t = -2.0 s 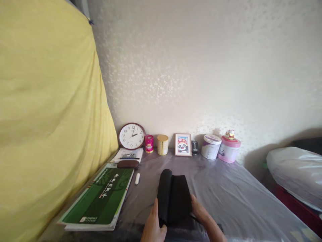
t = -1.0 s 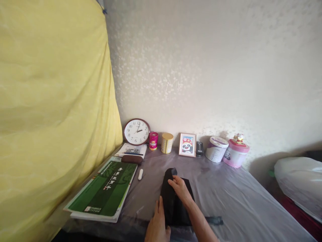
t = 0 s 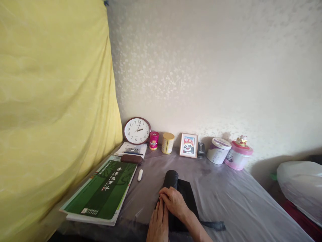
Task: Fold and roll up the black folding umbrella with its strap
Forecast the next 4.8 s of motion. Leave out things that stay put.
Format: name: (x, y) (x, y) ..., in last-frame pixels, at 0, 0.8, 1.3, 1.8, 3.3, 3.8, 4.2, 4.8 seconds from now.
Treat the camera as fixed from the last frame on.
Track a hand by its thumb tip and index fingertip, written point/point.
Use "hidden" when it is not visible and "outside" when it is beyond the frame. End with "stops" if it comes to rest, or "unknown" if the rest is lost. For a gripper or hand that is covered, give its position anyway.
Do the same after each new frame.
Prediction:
left hand: (161, 232)/(166, 203) (161, 235)/(166, 202) outside/(168, 203) (161, 235)/(165, 202) (160, 231)/(165, 202) (160, 235)/(165, 202) (160, 237)/(166, 204) (160, 238)/(164, 209)
right hand: (163, 193)/(159, 195) (175, 171)/(172, 170) (198, 193)/(195, 189) (204, 214)/(199, 209) (204, 200)/(200, 198) (189, 195)/(188, 193) (184, 186)/(182, 185) (164, 183)/(165, 180)

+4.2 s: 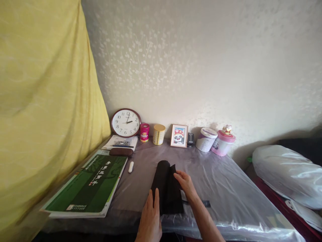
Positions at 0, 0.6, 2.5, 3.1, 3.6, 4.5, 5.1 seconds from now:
right hand: (175, 174)/(173, 173) (156, 173)/(156, 170) (182, 169)/(178, 172) (171, 176)/(170, 175) (161, 175)/(162, 170) (157, 178)/(153, 178) (158, 173)/(152, 173)

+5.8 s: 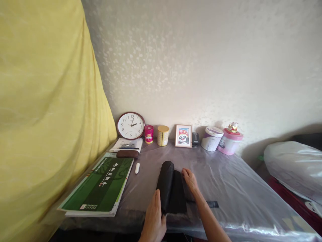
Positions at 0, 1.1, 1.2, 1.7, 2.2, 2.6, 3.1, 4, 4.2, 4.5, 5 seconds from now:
black folding umbrella: (168, 188) (163, 186) (163, 186) (162, 186) (164, 186) (163, 186) (163, 186) (163, 186) (163, 186) (162, 185) (160, 186)
left hand: (158, 217)/(158, 192) (158, 213)/(154, 190) (157, 212)/(154, 190) (157, 210)/(155, 197) (156, 216)/(159, 191) (157, 216)/(158, 190) (157, 215)/(158, 190) (157, 214)/(158, 189) (158, 214)/(157, 189) (157, 212)/(155, 189) (155, 211)/(150, 186)
right hand: (183, 170)/(180, 169) (164, 176)/(165, 170) (163, 176)/(164, 171) (159, 182)/(154, 183) (159, 182)/(154, 183) (158, 173)/(154, 175) (169, 162)/(167, 160) (172, 176)/(172, 173) (171, 175)/(169, 172) (163, 173)/(163, 169) (156, 176)/(152, 176)

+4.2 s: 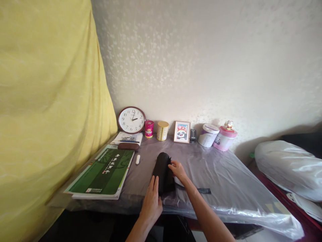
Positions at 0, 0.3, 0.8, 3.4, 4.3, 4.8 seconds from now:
left hand: (157, 198)/(157, 177) (157, 197)/(155, 177) (155, 195)/(151, 174) (155, 194)/(151, 177) (154, 197)/(156, 178) unknown
right hand: (169, 166)/(168, 163) (163, 163)/(163, 160) (156, 166)/(152, 166) unknown

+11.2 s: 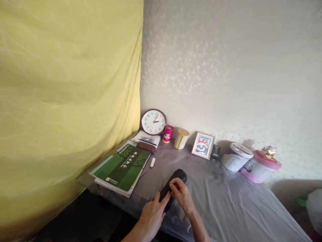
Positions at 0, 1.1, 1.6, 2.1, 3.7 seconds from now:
black folding umbrella: (171, 190) (172, 193) (171, 193) (169, 191) (163, 186)
left hand: (159, 213)/(170, 193) (151, 228)/(167, 207) (152, 229)/(165, 204) (151, 224)/(158, 195) (146, 203)/(147, 185)
right hand: (170, 183)/(170, 186) (179, 186)/(176, 185) (186, 187)/(182, 186) (170, 182)/(166, 178) (201, 196)/(198, 195)

